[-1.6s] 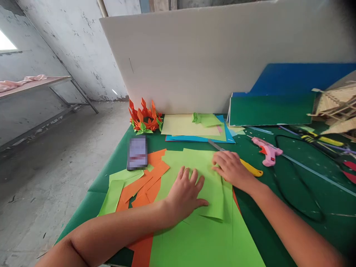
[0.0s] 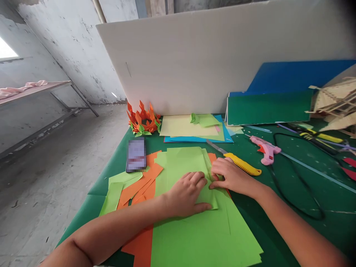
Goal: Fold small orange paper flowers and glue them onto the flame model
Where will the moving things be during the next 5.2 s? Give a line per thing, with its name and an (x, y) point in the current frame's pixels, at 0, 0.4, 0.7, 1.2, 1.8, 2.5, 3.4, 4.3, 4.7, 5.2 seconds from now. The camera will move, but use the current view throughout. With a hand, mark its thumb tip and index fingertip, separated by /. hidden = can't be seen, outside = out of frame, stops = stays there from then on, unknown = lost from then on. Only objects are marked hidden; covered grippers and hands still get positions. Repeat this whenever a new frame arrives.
yellow utility knife: (236, 159) (236, 159) (236, 159) (236, 159) (236, 155) (233, 166) (235, 173) (235, 172) (228, 177) (229, 176)
light green paper sheet: (190, 176) (190, 176) (190, 176) (190, 178) (184, 185) (175, 173) (175, 172) (175, 172) (176, 174) (177, 175)
left hand: (214, 211)/(208, 183) (213, 204)/(210, 178) (205, 175)/(206, 164) (203, 158)/(200, 149) (183, 145)/(185, 144) (195, 179)/(198, 165) (193, 170)/(196, 160) (192, 169)/(196, 161) (195, 176)/(195, 163) (198, 181)/(197, 164)
right hand: (208, 185)/(219, 181) (213, 207)/(222, 191) (213, 207)/(221, 191) (214, 207)/(221, 190) (217, 166)/(219, 162) (237, 170)/(229, 164) (243, 177)/(234, 173) (244, 177)/(235, 172) (228, 184)/(219, 177) (223, 181)/(217, 177)

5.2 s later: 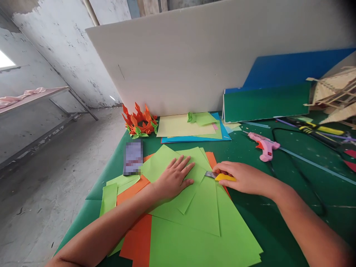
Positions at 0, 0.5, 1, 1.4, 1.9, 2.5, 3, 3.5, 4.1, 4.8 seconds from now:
yellow utility knife: (223, 177) (224, 172) (218, 169) (225, 172) (224, 171) (221, 171) (223, 172) (219, 171) (218, 170) (216, 168)
light green paper sheet: (174, 177) (173, 177) (174, 177) (181, 185) (181, 185) (183, 188) (186, 190) (186, 191) (188, 192) (191, 194)
left hand: (195, 181)/(195, 164) (195, 182)/(196, 164) (196, 183)/(196, 164) (197, 185)/(195, 167) (196, 183)/(191, 163) (198, 185)/(194, 162) (193, 178)/(186, 159) (193, 178)/(186, 159) (196, 181)/(189, 161) (196, 184)/(188, 162)
right hand: (220, 181)/(215, 177) (224, 175)/(215, 168) (218, 169)/(209, 165) (226, 176)/(217, 168) (225, 173)/(216, 168) (220, 171)/(211, 167) (222, 175)/(214, 170) (219, 171)/(211, 167) (219, 170)/(210, 167) (216, 169)/(207, 165)

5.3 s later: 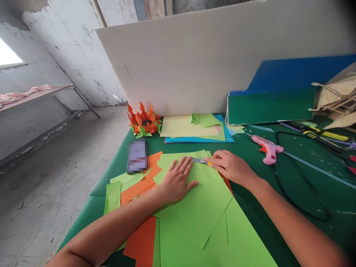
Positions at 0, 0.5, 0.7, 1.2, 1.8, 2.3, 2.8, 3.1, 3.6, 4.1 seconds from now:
yellow utility knife: (212, 164) (213, 164) (213, 164) (210, 162) (216, 152) (218, 152) (225, 158) stops
light green paper sheet: (195, 194) (194, 195) (194, 195) (195, 195) (194, 193) (194, 194) (195, 181) (194, 167) (198, 161) (233, 132)
left hand: (199, 183)/(194, 161) (199, 184)/(194, 167) (197, 182)/(194, 168) (200, 186)/(195, 168) (202, 187)/(201, 165) (204, 206)/(202, 172) (206, 209)/(201, 178) (209, 206)/(204, 175) (206, 191)/(201, 174) (202, 182)/(204, 171)
right hand: (211, 164)/(204, 159) (217, 165)/(209, 160) (219, 166)/(210, 161) (208, 163)/(201, 158) (214, 153)/(209, 147) (208, 165)/(204, 154) (208, 166)/(199, 161) (208, 165)/(206, 146) (213, 157)/(211, 159) (260, 142)/(259, 147)

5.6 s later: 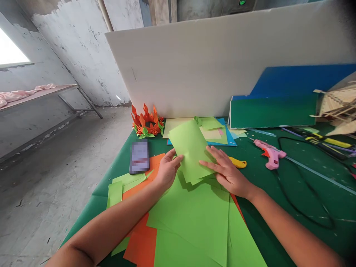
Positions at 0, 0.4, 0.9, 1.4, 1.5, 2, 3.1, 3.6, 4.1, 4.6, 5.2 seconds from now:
light green paper sheet: (192, 151) (204, 165) (203, 176) (202, 177) (202, 178) (202, 177) (200, 177) (203, 174) (194, 178) stops
left hand: (185, 155)/(183, 147) (195, 164)/(189, 144) (188, 156)/(190, 153) (189, 156)/(185, 164) (189, 156)/(185, 165) (188, 156)/(185, 164) (187, 154)/(182, 164) (187, 156)/(182, 151) (182, 168)/(182, 165) (179, 170)/(181, 167) (177, 168)/(180, 166)
right hand: (216, 171)/(201, 160) (219, 162)/(216, 148) (213, 171)/(209, 157) (209, 172)/(208, 153) (209, 172)/(208, 153) (208, 172)/(208, 153) (207, 170)/(207, 154) (210, 168)/(212, 152) (210, 166)/(215, 146) (202, 182)/(190, 176) (210, 178)/(205, 180)

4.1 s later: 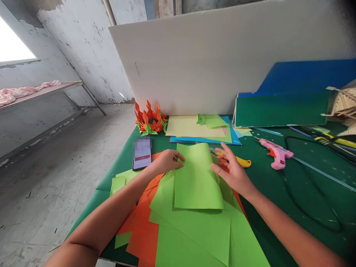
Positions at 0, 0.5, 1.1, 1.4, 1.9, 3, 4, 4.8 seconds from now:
light green paper sheet: (196, 176) (194, 178) (194, 176) (193, 176) (193, 176) (189, 186) (188, 185) (188, 188)
left hand: (184, 165)/(184, 163) (182, 167)/(183, 165) (180, 166)/(182, 163) (180, 167)/(182, 165) (180, 167)/(182, 164) (174, 172)/(177, 171) (192, 188)/(212, 181) (197, 181)/(208, 166)
right hand: (213, 164)/(218, 144) (204, 180)/(193, 174) (213, 176)/(207, 178) (210, 172)/(207, 175) (214, 197)/(217, 184) (208, 185)/(214, 182) (208, 185)/(217, 177) (208, 184)/(217, 178)

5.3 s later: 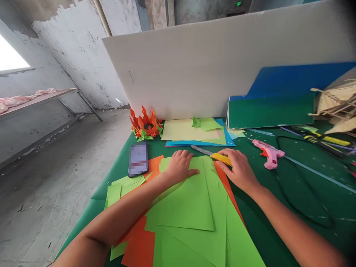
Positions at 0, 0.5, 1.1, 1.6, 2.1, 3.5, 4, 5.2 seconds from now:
yellow utility knife: (219, 156) (220, 156) (220, 160) (223, 160) (225, 159) (227, 168) stops
light green paper sheet: (186, 193) (189, 191) (177, 184) (178, 175) (175, 169) (183, 177) (185, 177) hidden
left hand: (200, 172)/(193, 156) (177, 157)/(177, 154) (189, 225)/(201, 183) (189, 187)/(185, 191) (184, 179)/(174, 178) (185, 168)/(181, 178) (200, 171)/(204, 164) unknown
right hand: (217, 164)/(217, 156) (227, 160)/(220, 150) (228, 163)/(217, 156) (231, 163)/(219, 157) (234, 163)/(222, 157) (234, 170)/(223, 165) (225, 173)/(219, 167) (227, 172)/(220, 167)

